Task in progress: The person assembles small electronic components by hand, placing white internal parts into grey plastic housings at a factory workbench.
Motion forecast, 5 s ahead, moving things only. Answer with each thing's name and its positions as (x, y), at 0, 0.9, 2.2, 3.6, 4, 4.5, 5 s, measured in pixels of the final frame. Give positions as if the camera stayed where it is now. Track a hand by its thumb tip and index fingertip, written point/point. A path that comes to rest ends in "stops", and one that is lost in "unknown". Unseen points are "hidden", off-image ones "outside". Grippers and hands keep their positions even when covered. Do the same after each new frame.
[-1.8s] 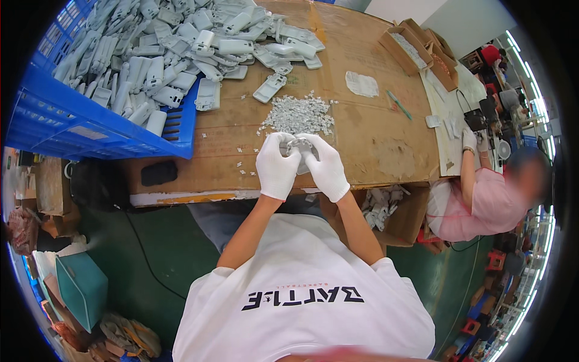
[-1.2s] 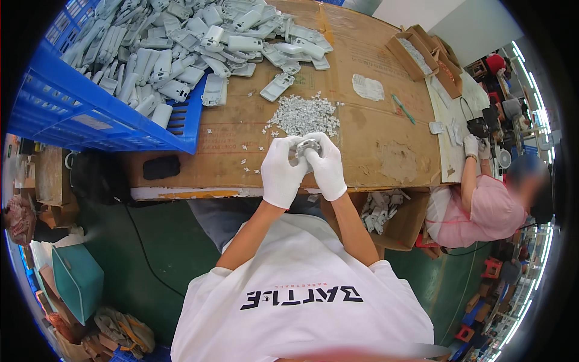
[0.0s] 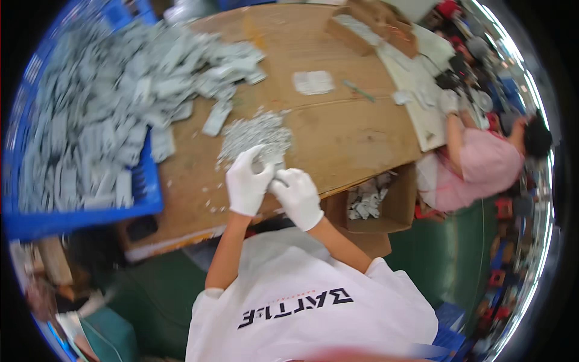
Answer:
grey plastic housing: (272, 163) (398, 97) stops
grey plastic housing: (217, 118) (206, 126) (248, 161) (257, 170) (261, 170) stops
left hand: (269, 161)/(261, 146) (198, 129)/(196, 123) (253, 163)/(240, 151) (247, 167)/(251, 161) (253, 174)/(256, 162) (250, 170)/(255, 161) (261, 178)/(265, 154)
right hand: (279, 191)/(275, 183) (295, 138)/(291, 135) (249, 159)/(253, 158) (264, 171)/(259, 159) (266, 171)/(263, 160) (270, 177)/(268, 163) (275, 185)/(269, 174)

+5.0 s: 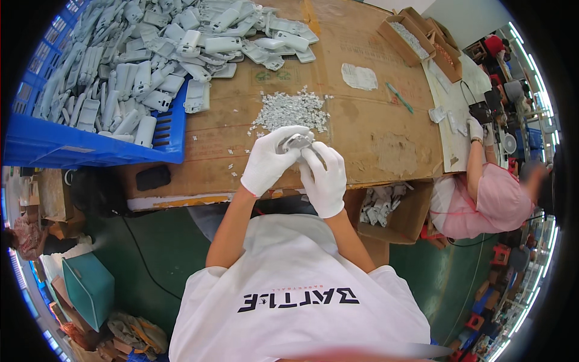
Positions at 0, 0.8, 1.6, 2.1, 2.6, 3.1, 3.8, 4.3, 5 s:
grey plastic housing: (297, 145) (308, 141) (439, 116) stops
grey plastic housing: (197, 96) (197, 96) (215, 109) (236, 133) (236, 133) (263, 129) (287, 131) (290, 142) (287, 138)
left hand: (296, 152)/(305, 130) (298, 151)/(300, 126) (217, 122)/(220, 122) (232, 131)/(234, 132) (235, 124)/(226, 118) (260, 125)/(252, 101) (287, 136)/(289, 119) (286, 144)/(284, 124) (281, 142)/(282, 122)
right hand: (305, 164)/(305, 150) (316, 154)/(320, 141) (352, 113)/(356, 106) (333, 115)/(338, 113) (342, 107)/(343, 105) (304, 114)/(303, 110) (287, 128)/(290, 122) (291, 136)/(288, 128) (287, 138)/(284, 129)

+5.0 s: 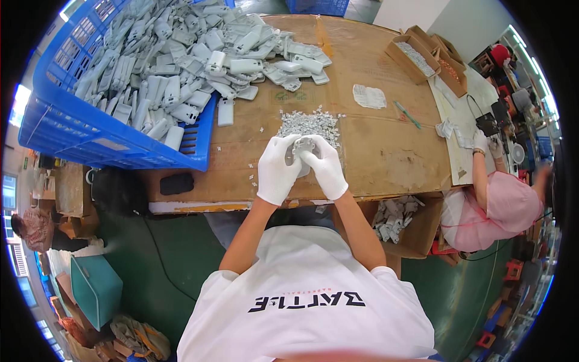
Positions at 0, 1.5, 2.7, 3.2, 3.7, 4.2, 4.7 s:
grey plastic housing: (303, 152) (313, 158) (446, 129) stops
grey plastic housing: (225, 112) (225, 112) (228, 108) (236, 124) (262, 131) (280, 137) (291, 146)
left hand: (298, 157)/(299, 137) (309, 155)/(304, 137) (237, 117)/(224, 111) (237, 125)/(230, 127) (265, 139)/(251, 115) (286, 138)/(278, 118) (291, 150)/(287, 132)
right hand: (303, 153)/(300, 144) (318, 178)/(319, 167) (381, 132)/(380, 125) (338, 132)/(337, 132) (323, 120)/(322, 116) (289, 134)/(289, 128) (294, 141)/(293, 133)

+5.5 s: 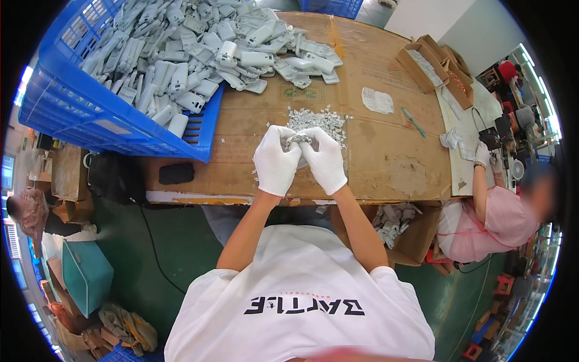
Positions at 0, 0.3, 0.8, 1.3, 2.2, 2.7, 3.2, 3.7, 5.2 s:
grey plastic housing: (299, 145) (300, 144) (296, 143) (350, 145) (436, 141) stops
grey plastic housing: (233, 81) (233, 81) (233, 81) (233, 81) (231, 98) (262, 126) (295, 136) (298, 152) (312, 157)
left hand: (293, 143)/(291, 135) (297, 149)/(292, 135) (296, 151)/(292, 137) (293, 129)/(285, 107) (233, 112)/(227, 108) (262, 129)/(266, 105) (296, 141)/(292, 126) (300, 154)/(301, 145) (305, 159)/(308, 153)
right hand: (302, 142)/(299, 135) (304, 139)/(301, 134) (296, 141)/(296, 137) (354, 134)/(355, 132) (343, 152)/(344, 148) (344, 148)/(344, 148) (302, 148)/(303, 144) (311, 142)/(315, 135) (311, 148)/(309, 142)

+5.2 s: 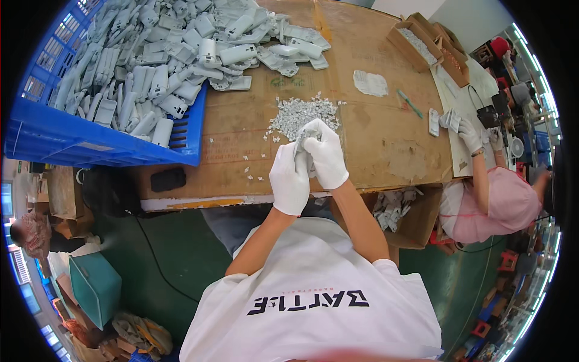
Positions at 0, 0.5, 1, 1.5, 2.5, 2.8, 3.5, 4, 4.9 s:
grey plastic housing: (306, 149) (310, 149) (329, 148) (366, 143) (436, 122) stops
grey plastic housing: (236, 83) (236, 83) (236, 83) (236, 83) (240, 101) (241, 126) (264, 129) (268, 133) (247, 149)
left hand: (299, 153)/(301, 146) (302, 153)/(303, 145) (321, 149)/(322, 143) (362, 132)/(371, 140) (244, 110)/(240, 83) (241, 129)/(229, 100) (260, 134)/(249, 114) (267, 134)/(263, 118) (254, 142)/(250, 128)
right hand: (305, 141)/(301, 134) (316, 147)/(308, 136) (330, 142)/(327, 138) (357, 160)/(365, 150) (338, 129)/(336, 126) (346, 129)/(345, 129) (344, 127)/(345, 127) (350, 120)/(351, 117) (255, 134)/(258, 126)

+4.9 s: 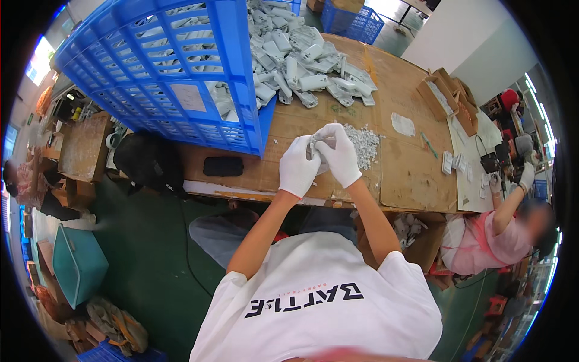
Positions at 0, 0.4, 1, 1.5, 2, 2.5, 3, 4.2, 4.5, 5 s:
grey plastic housing: (317, 153) (324, 158) (339, 158) (351, 160) (370, 159) (448, 159) stops
grey plastic housing: hidden hidden hidden hidden hidden hidden (273, 89) (294, 143) (302, 154) (330, 150)
left hand: (315, 151)/(314, 139) (320, 157)/(320, 145) (334, 161)/(333, 148) (347, 165)/(346, 153) (362, 163)/(358, 152) (295, 99)/(287, 84) (290, 96)/(286, 94) (284, 130)/(285, 131) (304, 152)/(296, 130) (335, 147)/(328, 135)
right hand: (317, 145)/(321, 139) (323, 150)/(325, 146) (333, 155)/(332, 151) (344, 159)/(346, 156) (360, 184)/(363, 179) (443, 166)/(443, 163) (373, 144)/(375, 143) (385, 149)/(385, 147) (385, 159)/(385, 158) (339, 150)/(340, 144)

